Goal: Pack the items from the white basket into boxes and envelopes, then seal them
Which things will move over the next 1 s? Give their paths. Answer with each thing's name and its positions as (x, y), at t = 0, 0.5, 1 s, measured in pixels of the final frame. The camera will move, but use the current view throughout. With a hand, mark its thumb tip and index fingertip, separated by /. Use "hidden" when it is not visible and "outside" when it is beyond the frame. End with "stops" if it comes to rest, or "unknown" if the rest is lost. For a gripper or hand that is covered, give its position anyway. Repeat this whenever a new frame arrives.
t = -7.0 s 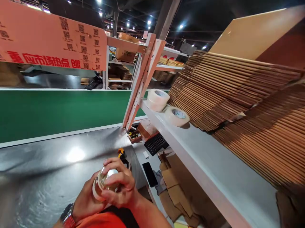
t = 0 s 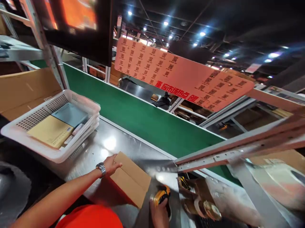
small brown cardboard box: (128, 180) (126, 182) (124, 185)
yellow tape dispenser: (161, 199) (162, 183) (137, 178)
right hand: (152, 196)/(156, 193) (172, 181)/(166, 173) (152, 173)/(146, 170)

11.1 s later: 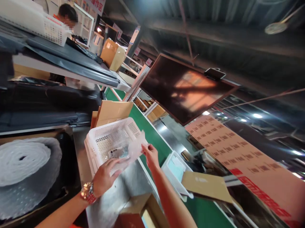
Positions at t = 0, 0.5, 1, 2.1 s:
bubble wrap pouch: (131, 153) (116, 164) (111, 158) (153, 215)
small pale pink item: hidden hidden (123, 151) (147, 212)
left hand: (119, 169)/(122, 161) (112, 156)/(116, 161) (104, 151)/(106, 152) (148, 207)/(148, 206)
right hand: (142, 143)/(144, 148) (126, 153)/(130, 153) (122, 152)/(127, 150) outside/(156, 217)

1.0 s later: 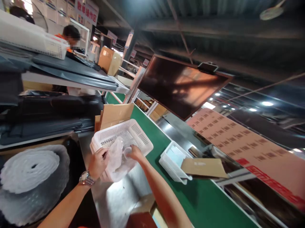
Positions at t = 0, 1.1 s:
bubble wrap pouch: (116, 158) (162, 212)
small pale pink item: (127, 151) (156, 210)
left hand: (108, 152)/(110, 153) (156, 204)/(156, 203)
right hand: (127, 153)/(131, 150) (164, 227)/(165, 213)

